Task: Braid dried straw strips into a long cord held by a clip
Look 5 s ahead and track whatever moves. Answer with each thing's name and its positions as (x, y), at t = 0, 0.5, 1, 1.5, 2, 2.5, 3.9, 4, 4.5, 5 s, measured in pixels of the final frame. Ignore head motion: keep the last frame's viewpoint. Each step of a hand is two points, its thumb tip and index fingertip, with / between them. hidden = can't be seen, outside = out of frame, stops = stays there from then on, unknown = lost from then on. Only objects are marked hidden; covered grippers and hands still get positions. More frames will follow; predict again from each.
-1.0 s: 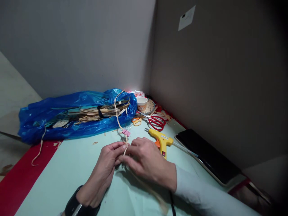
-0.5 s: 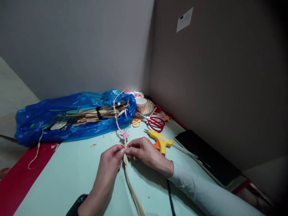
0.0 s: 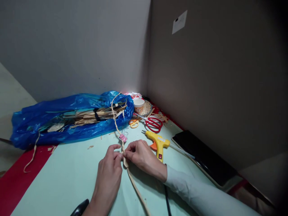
left hand: (122, 152)/(122, 149) (125, 160)/(128, 160) (122, 167)/(128, 157) (128, 149)/(126, 141) (128, 155)/(126, 157) (129, 149)/(124, 157) (127, 155)/(125, 166) (127, 158)/(127, 168) (128, 159)/(129, 167) (129, 152)/(124, 159)
right hand: (127, 153)/(126, 158) (126, 152)/(125, 157) (123, 149)/(123, 155) (125, 154)/(125, 157) (129, 154)/(129, 160) (133, 152)/(134, 158) (129, 153)/(127, 155) (128, 154)/(127, 156) (126, 154)/(126, 155) (130, 154)/(127, 158)

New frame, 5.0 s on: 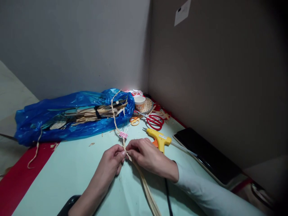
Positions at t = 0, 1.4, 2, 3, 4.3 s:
left hand: (129, 149)/(125, 156) (126, 154)/(125, 164) (126, 152)/(127, 157) (122, 152)/(124, 163) (130, 151)/(125, 157)
right hand: (131, 152)/(128, 156) (124, 149)/(126, 152) (125, 155)/(125, 160) (127, 153)/(129, 158) (129, 156)/(131, 161)

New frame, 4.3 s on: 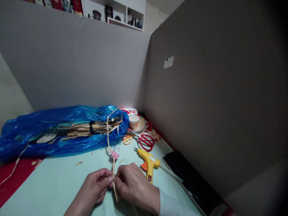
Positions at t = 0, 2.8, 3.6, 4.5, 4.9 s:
dried straw strip: hidden (132, 136) (106, 172) (127, 158) (127, 159)
left hand: (118, 173)/(113, 180) (118, 174)/(111, 182) (114, 175)/(111, 167) (111, 172)/(113, 172) (110, 172)/(113, 170)
right hand: (117, 179)/(118, 185) (136, 119)/(135, 117) (116, 156)/(112, 157) (138, 144)/(139, 154) (145, 141)/(144, 147)

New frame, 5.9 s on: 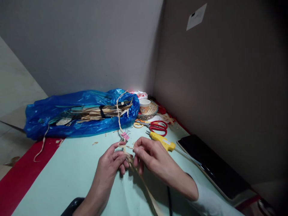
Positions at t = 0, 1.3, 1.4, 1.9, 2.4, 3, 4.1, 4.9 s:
dried straw strip: (137, 154) (148, 184) (152, 187) (153, 199) (149, 189) (146, 180) (155, 184) (155, 179)
left hand: (128, 152)/(125, 146) (129, 156)/(124, 157) (129, 157)/(125, 158) (132, 158)/(130, 165) (134, 158)/(130, 164) (130, 155)/(128, 163) (130, 156)/(128, 162) (129, 159)/(126, 159)
right hand: (137, 145)/(136, 153) (135, 162)/(134, 165) (135, 162)/(135, 166) (137, 161)/(137, 166) (135, 164)/(134, 170) (130, 159)/(129, 165) (133, 156)/(134, 165) (129, 155)/(131, 164)

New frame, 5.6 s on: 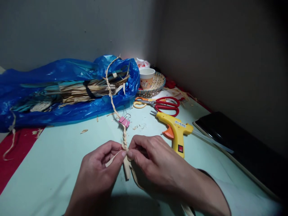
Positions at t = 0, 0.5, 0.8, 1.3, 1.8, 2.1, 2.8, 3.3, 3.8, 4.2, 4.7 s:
braided straw cord: (119, 119) (118, 117) (119, 117) (118, 116) (119, 117) (119, 116) (120, 118) (120, 118) (118, 116) (115, 116) (114, 114)
dried straw strip: (131, 161) (177, 188) (174, 188) (168, 177) (174, 180) (179, 190) (130, 150) (128, 151) (132, 147) (133, 147) (163, 170)
left hand: (130, 152)/(125, 155) (130, 151)/(127, 147) (132, 155)/(130, 150) (131, 150)/(130, 146) (131, 149)/(131, 149) (129, 149)/(128, 148) (130, 151)/(127, 150) (128, 152)/(129, 152) (128, 148)/(130, 148) (125, 148)/(125, 154) (123, 147)/(120, 147)
right hand: (130, 150)/(134, 159) (128, 145)/(128, 145) (122, 148)/(122, 147) (129, 140)/(127, 140) (132, 147)/(128, 150) (128, 150)/(129, 153) (136, 152)/(138, 163) (132, 153)/(139, 166) (134, 145)/(139, 161) (134, 148)/(137, 163) (135, 170)/(150, 173)

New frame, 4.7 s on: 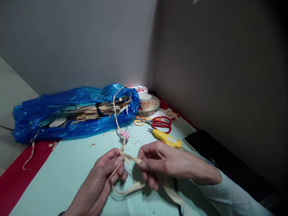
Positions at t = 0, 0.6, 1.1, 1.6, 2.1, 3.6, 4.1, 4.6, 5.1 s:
dried straw strip: (155, 174) (147, 180) (160, 188) (157, 191) (155, 187) (163, 185) (164, 191) (167, 196) (167, 203)
left hand: (126, 157)/(123, 157) (125, 157)/(121, 159) (130, 158)/(127, 166) (130, 159)/(127, 169) (127, 160)/(127, 167) (124, 159)/(125, 162) (125, 159)/(121, 162) (127, 161)/(123, 161) (129, 166)/(129, 167)
right hand: (135, 170)/(145, 175) (148, 196)/(156, 196) (128, 157)/(128, 158) (126, 154)/(126, 158) (127, 161)/(126, 167) (130, 161)/(130, 164) stops

